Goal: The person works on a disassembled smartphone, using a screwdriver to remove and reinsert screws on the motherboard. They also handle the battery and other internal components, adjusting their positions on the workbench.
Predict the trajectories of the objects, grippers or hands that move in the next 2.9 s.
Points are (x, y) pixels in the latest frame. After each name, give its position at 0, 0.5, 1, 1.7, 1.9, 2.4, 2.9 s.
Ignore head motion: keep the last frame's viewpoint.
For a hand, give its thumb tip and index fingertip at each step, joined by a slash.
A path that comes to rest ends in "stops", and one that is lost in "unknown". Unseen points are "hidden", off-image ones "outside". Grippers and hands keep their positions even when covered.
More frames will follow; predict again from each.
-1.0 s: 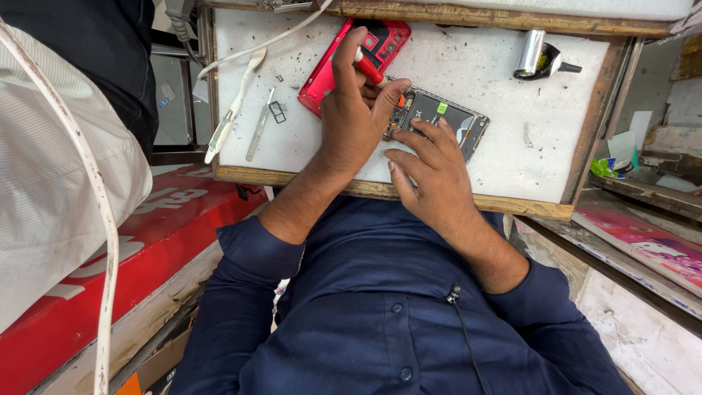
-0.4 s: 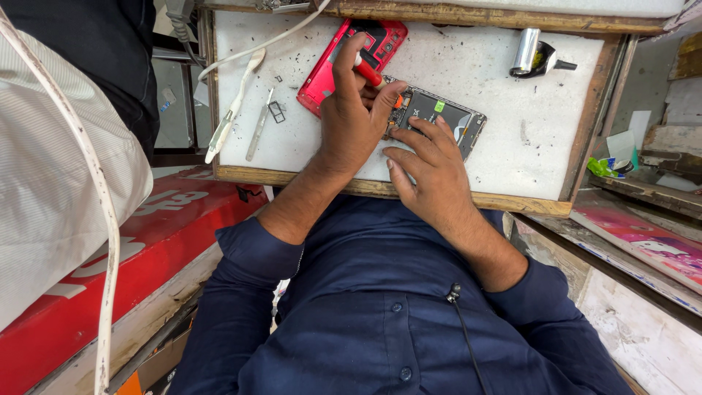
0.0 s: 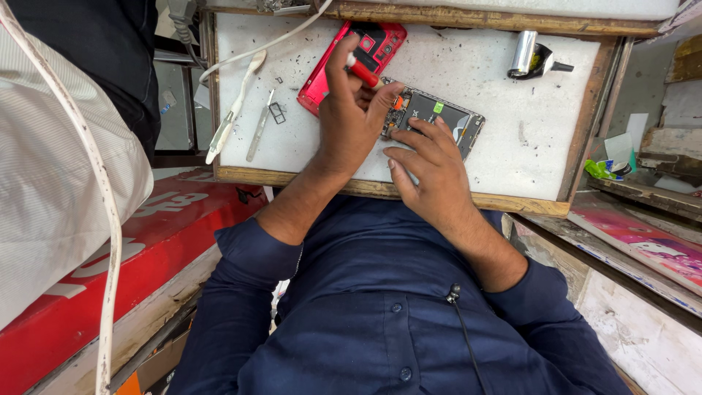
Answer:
red screwdriver with white cap: (367, 76) (372, 101) (372, 106) (401, 144) (388, 138) (342, 89) (386, 96)
left hand: (399, 88)/(355, 40) (401, 111)/(359, 62) (402, 118)/(360, 71) (423, 158)/(399, 125) (415, 150)/(382, 113) (370, 98)/(321, 56) (408, 105)/(385, 70)
right hand: (394, 162)/(389, 151) (414, 146)/(421, 135) (415, 146)/(420, 140) (414, 152)/(420, 144) (404, 153)/(418, 134) (395, 153)/(396, 138) (395, 157)/(393, 147)

